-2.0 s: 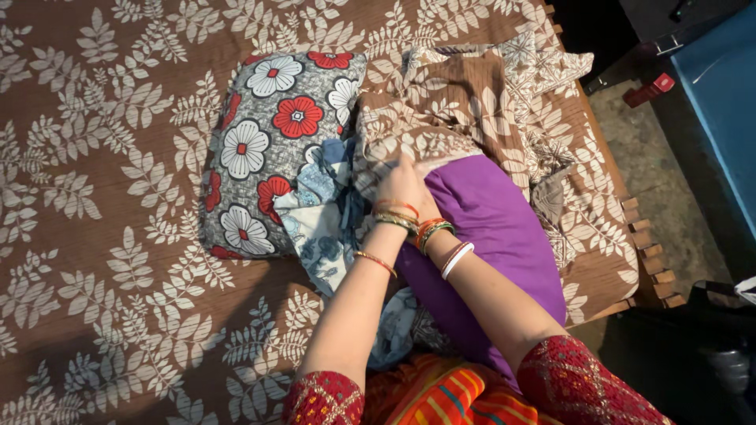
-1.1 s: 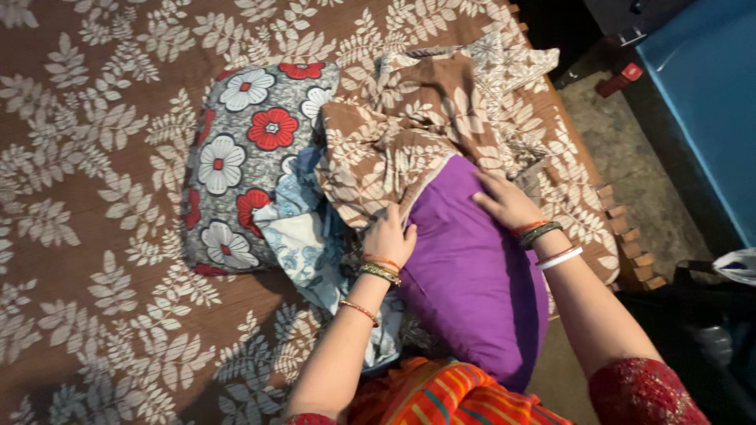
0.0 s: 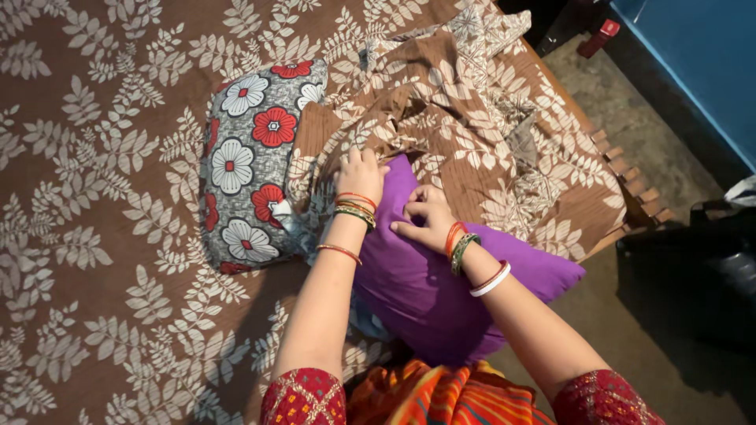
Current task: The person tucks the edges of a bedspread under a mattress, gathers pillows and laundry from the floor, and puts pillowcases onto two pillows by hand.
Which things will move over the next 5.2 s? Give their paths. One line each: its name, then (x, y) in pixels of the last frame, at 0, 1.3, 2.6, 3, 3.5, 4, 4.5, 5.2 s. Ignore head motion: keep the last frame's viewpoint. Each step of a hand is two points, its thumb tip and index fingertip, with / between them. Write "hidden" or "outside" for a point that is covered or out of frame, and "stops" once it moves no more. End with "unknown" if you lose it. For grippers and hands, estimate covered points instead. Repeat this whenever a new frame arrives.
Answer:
purple pillow: (437, 254) (431, 268) (430, 262) (437, 259) (430, 240) (471, 220) (485, 202) (481, 186)
brown leaf-print pillowcase: (360, 144) (355, 179) (378, 173) (371, 170) (369, 165) (397, 128) (398, 130) (401, 105)
left hand: (384, 168)/(370, 160) (387, 173)/(388, 165) (345, 264)/(335, 251) (353, 268)/(343, 252) (357, 229)/(335, 216) (418, 168)/(407, 162) (465, 187)/(451, 173) (428, 122)/(431, 109)
right hand: (394, 230)/(410, 220) (359, 239)/(362, 201) (387, 287)/(394, 249) (373, 277)/(374, 256) (437, 227)/(443, 216) (485, 197)/(481, 173) (421, 191)/(424, 158) (423, 179)/(428, 147)

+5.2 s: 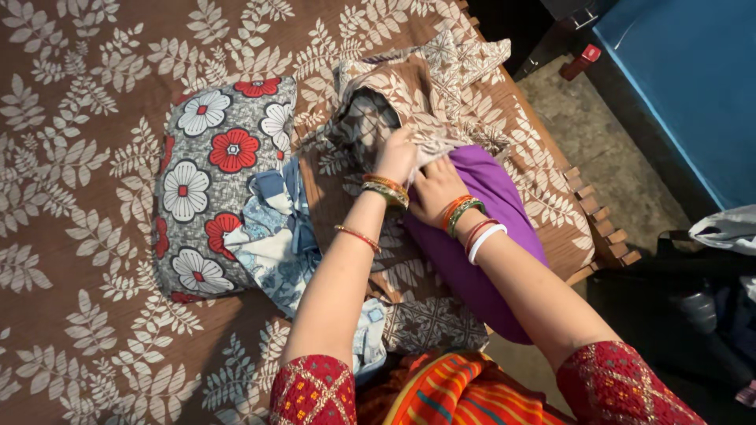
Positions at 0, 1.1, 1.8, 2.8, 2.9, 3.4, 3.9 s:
purple pillow: (470, 213) (464, 217) (423, 259) (421, 270) (418, 273) (382, 321) (367, 348)
brown leaf-print pillowcase: (390, 124) (385, 138) (346, 167) (350, 192) (341, 195) (314, 236) (280, 227)
left hand: (416, 143)/(420, 128) (442, 188)/(426, 180) (361, 208)/(354, 199) (390, 262)/(374, 253) (388, 248)/(376, 229) (376, 296)/(377, 281) (341, 299)/(353, 292)
right hand: (411, 203)/(416, 171) (388, 213)/(384, 182) (384, 268)/(385, 220) (445, 225)/(458, 221) (428, 242)/(445, 227) (370, 278)/(384, 255) (379, 302)/(403, 304)

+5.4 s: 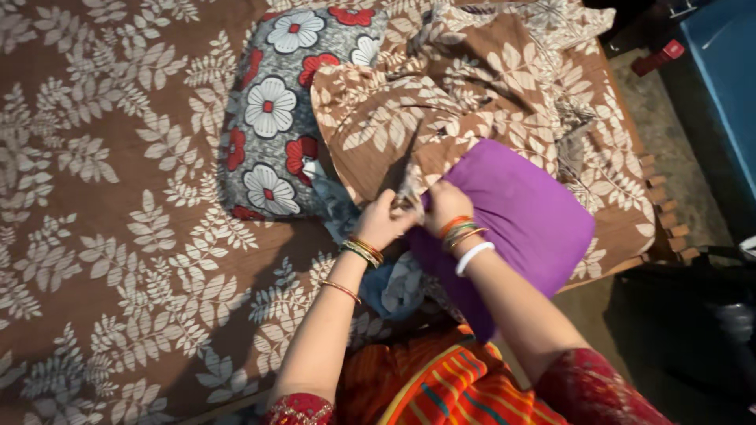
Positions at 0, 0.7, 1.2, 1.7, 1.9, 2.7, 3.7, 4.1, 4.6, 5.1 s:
purple pillow: (484, 207) (479, 205) (459, 215) (460, 225) (460, 229) (565, 132) (481, 164) (460, 164) (467, 193) (438, 192)
brown leaf-print pillowcase: (390, 132) (383, 139) (367, 143) (367, 136) (366, 143) (456, 55) (398, 101) (390, 97) (408, 123) (391, 117)
left hand: (409, 211)/(395, 201) (418, 212)/(409, 198) (402, 246)/(392, 238) (447, 169)/(436, 126) (447, 163)/(440, 161) (451, 210)/(446, 189) (409, 177)/(410, 169) (409, 177)/(405, 165) (407, 242)/(403, 235) (398, 218)/(386, 210)
right hand: (421, 212)/(428, 191) (392, 223)/(402, 205) (476, 152)/(485, 140) (457, 179)/(470, 170) (462, 184)/(466, 176) (448, 154)/(451, 141) (461, 206)/(474, 178) (435, 160)/(449, 148) (394, 219)/(402, 213) (486, 163)/(514, 161)

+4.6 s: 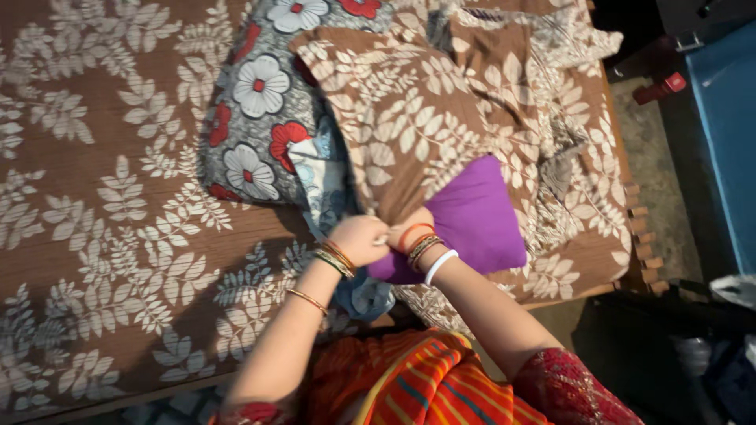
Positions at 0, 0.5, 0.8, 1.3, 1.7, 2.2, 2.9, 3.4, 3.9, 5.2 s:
purple pillow: (451, 201) (423, 196) (410, 207) (395, 226) (410, 216) (408, 216) (484, 211) (462, 214) (457, 207) (436, 215)
brown leaf-print pillowcase: (399, 124) (383, 116) (383, 117) (377, 132) (398, 128) (399, 132) (439, 89) (421, 120) (415, 114) (399, 122)
left hand: (386, 246)/(383, 238) (380, 222)/(367, 212) (417, 162)/(423, 144) (431, 214)/(430, 207) (352, 205)/(353, 201) (335, 230)/(323, 227) (396, 208)/(420, 199) (376, 199)/(362, 187) (382, 193)/(379, 186) (366, 234)/(356, 221)
right hand: (376, 220)/(384, 214) (474, 173)/(502, 173) (422, 214)/(436, 186) (414, 202)/(422, 209) (467, 198)/(472, 201) (475, 190)/(470, 181) (379, 214)/(376, 212) (415, 230)/(414, 217) (402, 261)/(411, 215) (403, 226)/(406, 219)

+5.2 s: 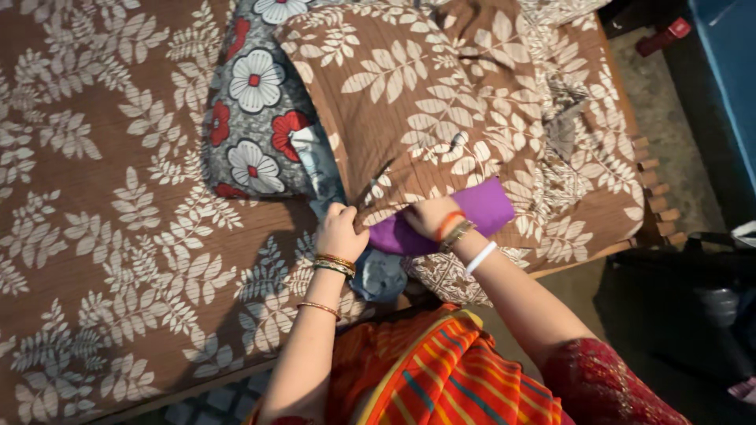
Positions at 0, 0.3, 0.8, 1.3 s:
purple pillow: (439, 201) (439, 197) (446, 213) (443, 228)
brown leaf-print pillowcase: (390, 109) (395, 105) (411, 111) (416, 123)
left hand: (367, 226)/(355, 214) (396, 214)/(385, 188) (405, 226)/(393, 203) (376, 217)/(372, 199)
right hand: (406, 215)/(409, 207) (459, 181)/(498, 155) (514, 193)/(518, 179) (501, 220)/(510, 203)

